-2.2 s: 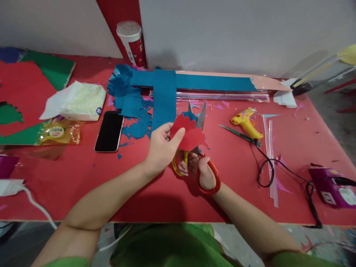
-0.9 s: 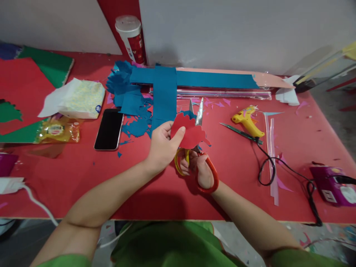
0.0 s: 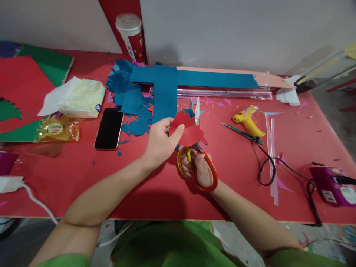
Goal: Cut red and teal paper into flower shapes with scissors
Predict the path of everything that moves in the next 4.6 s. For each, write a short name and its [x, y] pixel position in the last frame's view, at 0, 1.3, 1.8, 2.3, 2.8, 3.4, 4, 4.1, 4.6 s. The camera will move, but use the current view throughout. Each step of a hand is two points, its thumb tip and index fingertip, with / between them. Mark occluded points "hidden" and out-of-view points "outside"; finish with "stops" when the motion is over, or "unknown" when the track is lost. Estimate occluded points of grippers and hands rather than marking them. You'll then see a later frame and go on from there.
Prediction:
scissors with red and yellow handles: [196, 148] [206, 143] [192, 139] [185, 143] [190, 147] [191, 149] stops
red leaf-shaped paper layered with teal paper: [186, 129] [183, 153] [166, 127] [164, 124] [170, 129] [172, 132] stops
left hand: [186, 125]/[186, 127] [188, 146]/[180, 151] [172, 120]/[169, 122] [169, 115]/[168, 115] [176, 121]/[177, 122] [179, 124]/[179, 124] stops
right hand: [200, 153]/[184, 159] [188, 148]/[191, 152] [189, 151]/[180, 147] [192, 168]/[174, 154] [196, 170]/[176, 159] [201, 169]/[177, 160] stops

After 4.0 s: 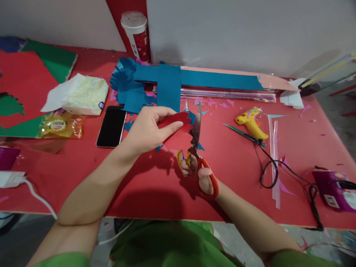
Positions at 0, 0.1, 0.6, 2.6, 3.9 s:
scissors with red and yellow handles: [194, 150] [194, 150] [195, 150] [190, 147] [205, 145]
red leaf-shaped paper layered with teal paper: [176, 131] [176, 131] [176, 131] [170, 129] [177, 161]
left hand: [183, 124]/[183, 124] [183, 123]/[183, 124] [183, 124]/[184, 125] [177, 122]/[176, 122] [184, 156]/[179, 158]
right hand: [207, 171]/[180, 162] [206, 171]/[180, 162] [207, 170]/[181, 162] [197, 163]/[185, 168] [186, 153]/[188, 156]

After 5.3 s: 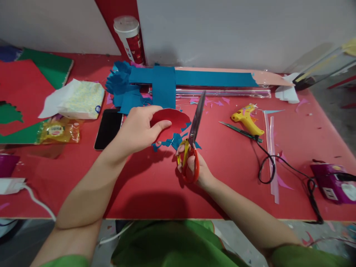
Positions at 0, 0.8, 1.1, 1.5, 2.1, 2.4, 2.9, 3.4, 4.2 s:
scissors with red and yellow handles: [191, 141] [182, 149] [183, 152] stops
red leaf-shaped paper layered with teal paper: [170, 125] [159, 98] [161, 104] [158, 104] [157, 103] [156, 103] [154, 103] [154, 103] [152, 102]
left hand: [173, 122]/[169, 122] [161, 94]/[155, 95] [162, 100]/[157, 103] [158, 102]/[153, 104] [158, 101]/[153, 104] [157, 101]/[152, 102] [156, 100]/[152, 100] [154, 101]/[152, 103] [154, 101]/[152, 101]
right hand: [188, 155]/[180, 153] [188, 163]/[174, 162] [188, 164]/[179, 170] [187, 164]/[184, 174] [186, 166]/[183, 173] [185, 166]/[186, 174] [184, 167]/[186, 174] stops

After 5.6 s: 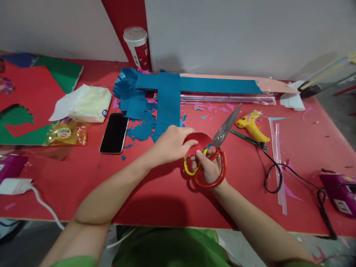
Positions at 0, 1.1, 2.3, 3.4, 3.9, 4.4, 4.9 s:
scissors with red and yellow handles: [215, 144] [201, 147] [191, 148] [191, 148] [194, 150] [199, 151] [204, 151]
red leaf-shaped paper layered with teal paper: [197, 144] [180, 138] [172, 123] [173, 130] [180, 132] [186, 133] [192, 134]
left hand: [195, 140]/[195, 139] [186, 128]/[184, 131] [172, 111]/[171, 113] [179, 119]/[177, 121] [183, 120]/[180, 122] [188, 122]/[183, 126] [194, 124]/[188, 131]
right hand: [196, 150]/[201, 155] [187, 159]/[188, 155] [193, 176]/[180, 156] [202, 179]/[178, 160] [214, 180]/[178, 158] [225, 174]/[183, 167] [227, 165]/[182, 156]

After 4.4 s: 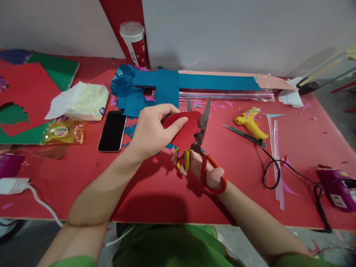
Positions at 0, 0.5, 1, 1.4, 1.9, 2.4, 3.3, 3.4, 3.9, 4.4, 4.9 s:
red leaf-shaped paper layered with teal paper: [184, 130] [191, 131] [195, 132] stops
left hand: [186, 119]/[181, 123] [192, 121]/[186, 128] [193, 123]/[186, 133] [196, 124]/[184, 132] [193, 122]/[183, 131] [194, 125]/[186, 133] [192, 125]/[184, 134] [192, 125]/[183, 134] [192, 126]/[186, 135] [193, 127]/[186, 135] [192, 126]/[183, 134]
right hand: [223, 171]/[182, 164] [225, 162]/[181, 153] [223, 162]/[185, 159] [223, 160]/[187, 158] [225, 157]/[179, 159] [223, 159]/[185, 163] [215, 160]/[188, 160] [216, 158]/[189, 160] [212, 155]/[189, 162] stops

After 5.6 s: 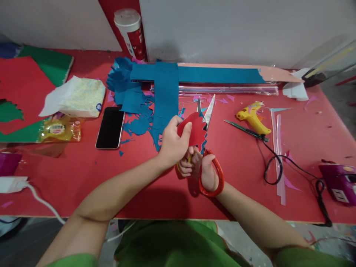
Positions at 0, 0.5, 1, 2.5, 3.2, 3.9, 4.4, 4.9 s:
scissors with red and yellow handles: [202, 146] [202, 146] [202, 145] [202, 144] [201, 144] [201, 142] [199, 141] [196, 141]
red leaf-shaped paper layered with teal paper: [193, 129] [193, 129] [192, 128] [189, 126] [189, 126] [187, 125] [185, 124] [178, 123]
left hand: [196, 121]/[186, 130] [192, 121]/[183, 131] [194, 119]/[183, 127] [191, 117]/[180, 123] [190, 116]/[179, 122] [189, 117]/[178, 120] [186, 115]/[178, 120] [179, 115]/[171, 117]
right hand: [216, 151]/[189, 158] [216, 152]/[189, 158] [216, 152]/[189, 158] [215, 154]/[192, 162] [215, 155]/[192, 162] [212, 155]/[194, 162] [208, 154]/[193, 163] [200, 154]/[192, 165]

